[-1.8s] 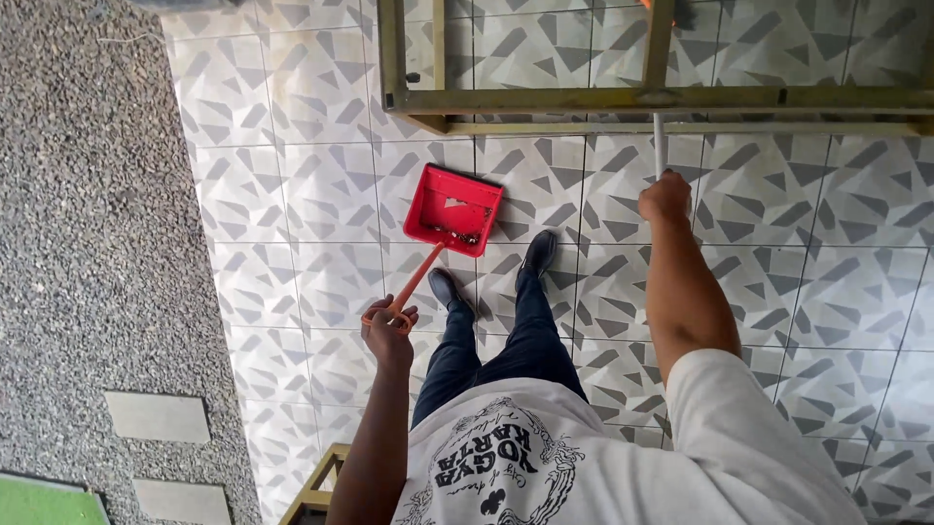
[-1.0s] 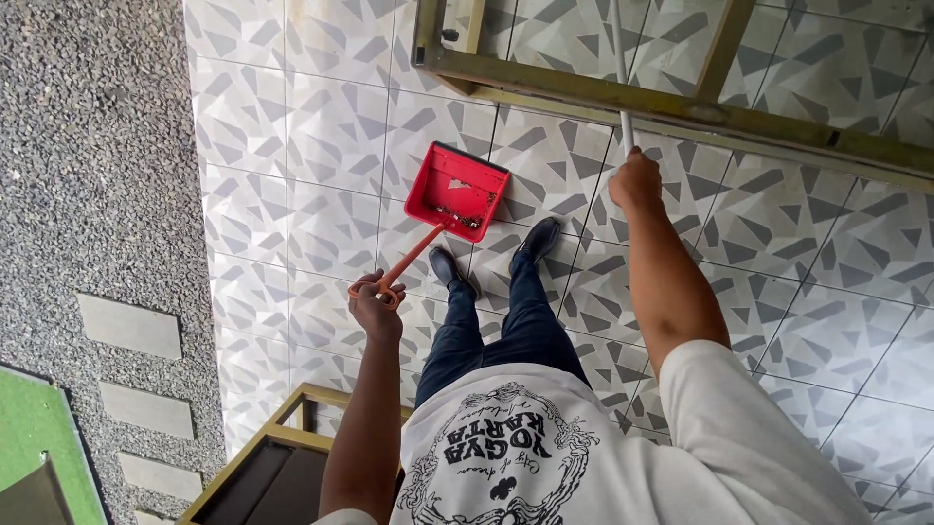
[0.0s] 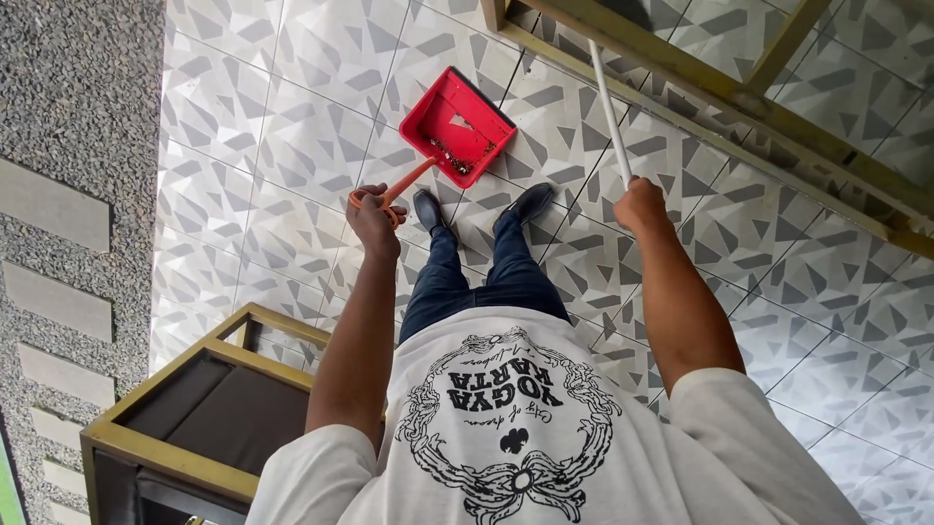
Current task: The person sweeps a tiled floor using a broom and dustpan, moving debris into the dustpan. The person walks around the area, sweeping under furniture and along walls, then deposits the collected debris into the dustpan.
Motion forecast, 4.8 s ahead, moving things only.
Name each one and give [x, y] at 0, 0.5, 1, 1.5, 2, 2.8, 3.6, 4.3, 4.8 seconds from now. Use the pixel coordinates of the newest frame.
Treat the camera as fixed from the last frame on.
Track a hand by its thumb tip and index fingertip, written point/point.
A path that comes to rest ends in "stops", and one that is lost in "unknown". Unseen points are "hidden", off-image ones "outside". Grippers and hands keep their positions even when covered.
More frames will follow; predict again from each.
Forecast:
red long-handled dustpan: [455, 133] [452, 126] [458, 114] [463, 121] [466, 124] [430, 138] [425, 151] [340, 165] [319, 187]
broom with orange head, black bristles and white handle: [604, 95] [666, 43] [589, 45] [667, 67] [603, 137] [636, 123] [604, 180] [573, 240] [418, 209]
left hand: [377, 197]/[375, 189] [379, 192]/[379, 183] [381, 185]/[381, 175] [387, 176]/[387, 166] [391, 172]/[391, 161] [377, 189]/[378, 177] [375, 194]/[375, 182] [288, 202]/[286, 194] [255, 212]/[255, 210]
right hand: [622, 200]/[632, 188] [663, 174]/[676, 158] [609, 170]/[619, 151] [662, 206]/[674, 189] [643, 257]/[649, 237] [642, 184]/[646, 183] [624, 256]/[637, 241] [554, 313]/[564, 307] [454, 286]/[463, 276]

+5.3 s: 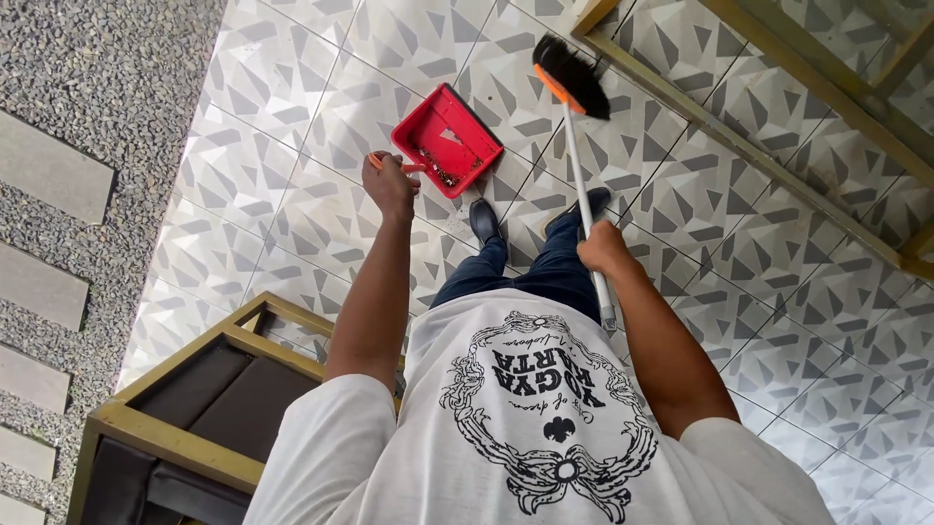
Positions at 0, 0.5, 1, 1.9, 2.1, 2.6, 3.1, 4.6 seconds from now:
red long-handled dustpan: [445, 143] [438, 137] [416, 150] [420, 162] [424, 167] [419, 156] outside outside
broom with orange head, black bristles and white handle: [575, 160] [535, 175] [530, 163] [665, 190] [607, 182] [514, 182] outside outside
left hand: [393, 160]/[392, 158] [388, 164]/[389, 161] [368, 182]/[372, 182] [365, 173]/[371, 172] [359, 173]/[368, 174] [356, 165]/[357, 159] outside outside
right hand: [585, 243]/[591, 237] [607, 273]/[606, 254] [545, 230]/[555, 221] [673, 261]/[678, 266] [590, 240]/[606, 237] [563, 238]/[564, 213] outside outside

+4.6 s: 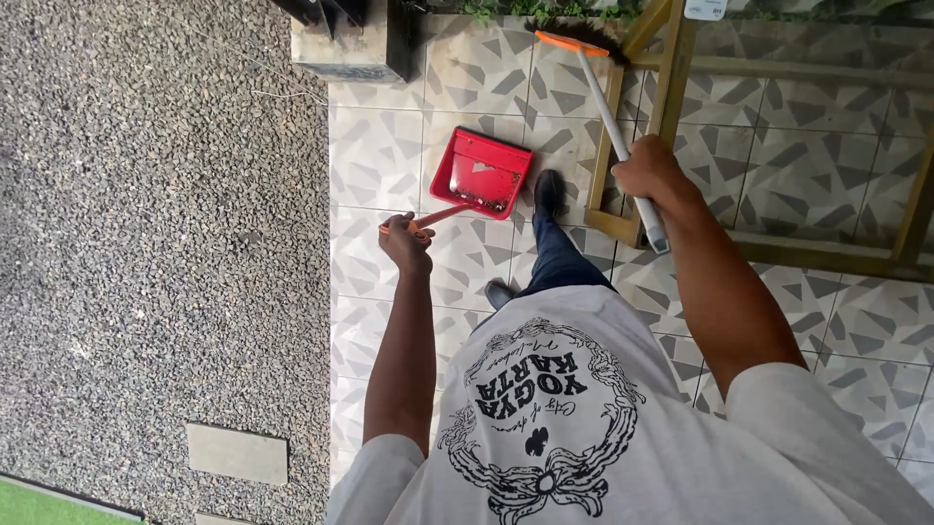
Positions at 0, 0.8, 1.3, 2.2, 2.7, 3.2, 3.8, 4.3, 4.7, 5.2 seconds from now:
red long-handled dustpan: [479, 176] [481, 124] [490, 157] [545, 316] [637, 435] [759, 476] [927, 448] outside outside outside
broom with orange head, black bristles and white handle: [607, 117] [596, 151] [611, 187] [618, 460] outside outside outside outside outside outside
left hand: [405, 224]/[403, 221] [405, 169]/[400, 166] [402, 169]/[398, 168] [483, 295]/[478, 293] [581, 417]/[577, 410] [716, 457]/[710, 447] [888, 436]/[870, 428] outside outside outside
right hand: [616, 173]/[627, 163] [649, 192]/[646, 207] [627, 255]/[616, 257] [605, 521]/[606, 504] outside outside outside outside outside outside

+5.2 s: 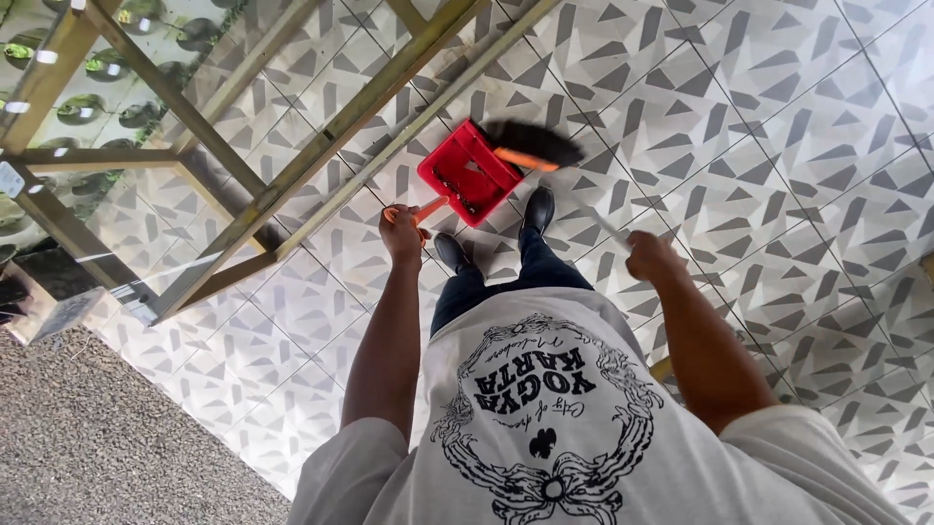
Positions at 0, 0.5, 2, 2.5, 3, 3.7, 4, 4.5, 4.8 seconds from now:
red long-handled dustpan: [468, 175] [466, 181] [476, 176] [469, 182] [464, 187] [428, 206] [402, 217] [398, 214] [415, 186]
broom with orange head, black bristles and white handle: [581, 206] [694, 160] [612, 130] [667, 150] [601, 154] [622, 133] [535, 194] [531, 150] [504, 12]
left hand: [405, 216]/[404, 213] [403, 225]/[400, 221] [418, 229]/[422, 229] [419, 225]/[423, 224] [427, 234]/[429, 230] [399, 228]/[407, 229] [413, 227]/[415, 217] [412, 234]/[409, 228] [431, 214]/[426, 220]
right hand: [637, 266]/[634, 243] [773, 195]/[763, 172] [636, 186]/[639, 180] [722, 176]/[722, 156] [641, 200]/[642, 180] [679, 167]/[695, 166] [594, 221]/[602, 209] [607, 186]/[610, 163] [597, 57]/[592, 36]

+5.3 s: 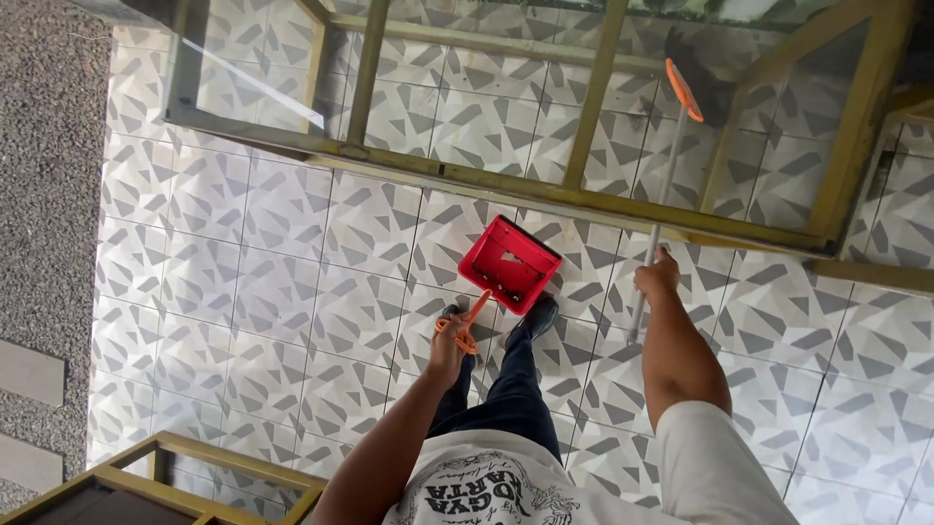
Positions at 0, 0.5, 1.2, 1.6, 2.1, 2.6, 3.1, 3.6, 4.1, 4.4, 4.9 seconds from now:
red long-handled dustpan: [508, 268] [511, 281] [496, 314] [490, 336] [490, 361] [515, 383] [652, 389] [725, 382] [758, 379] [812, 378] [886, 330]
broom with orange head, black bristles and white handle: [668, 175] [621, 295] [611, 299] [595, 399] [621, 399] [582, 484] outside [811, 475] [923, 516] outside outside
left hand: [466, 326]/[458, 324] [462, 319]/[455, 315] [439, 344]/[435, 336] [439, 363]/[436, 353] [443, 366]/[436, 360] [463, 399]/[459, 394] [572, 392]/[570, 384] [667, 370]/[662, 354] [701, 366]/[697, 353] [741, 381]/[735, 369] [813, 396]/[798, 392]
right hand: [643, 273]/[657, 252] [610, 407]/[624, 387] [606, 378]/[616, 361] [623, 521]/[635, 496] [585, 493]/[593, 479] outside outside outside outside outside outside

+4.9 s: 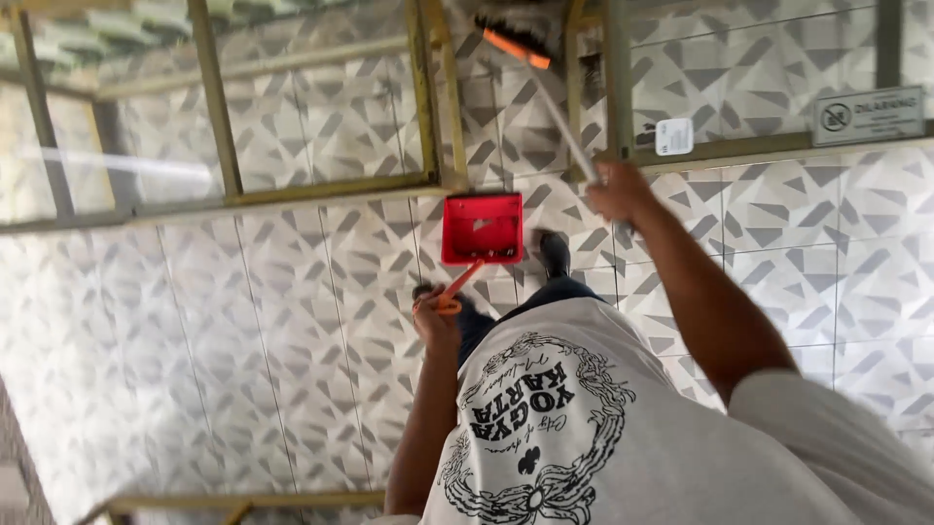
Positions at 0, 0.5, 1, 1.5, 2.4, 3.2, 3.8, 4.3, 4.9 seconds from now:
red long-handled dustpan: [482, 232] [496, 229] [491, 237] [491, 236] [492, 244] [463, 293] [440, 344] [438, 351] [489, 348]
broom with orange head, black bristles and white handle: [559, 120] [542, 165] [607, 216] [563, 116] [635, 155] [556, 316] [634, 360] [535, 385] [780, 372]
left hand: [438, 303]/[426, 303] [478, 312]/[467, 310] [466, 294]/[460, 292] [482, 308]/[477, 306] [471, 298]/[469, 297] [448, 337]/[442, 338] [388, 382]/[389, 376] [396, 383]/[396, 375] [445, 375]/[443, 370]
right hand: [588, 195]/[590, 180] [594, 247]/[590, 226] [696, 264]/[679, 237] [607, 194]/[605, 178] [764, 200]/[740, 166] [645, 351]/[633, 328] [713, 468]/[705, 420] [600, 451]/[596, 413] [895, 507]/[887, 473]

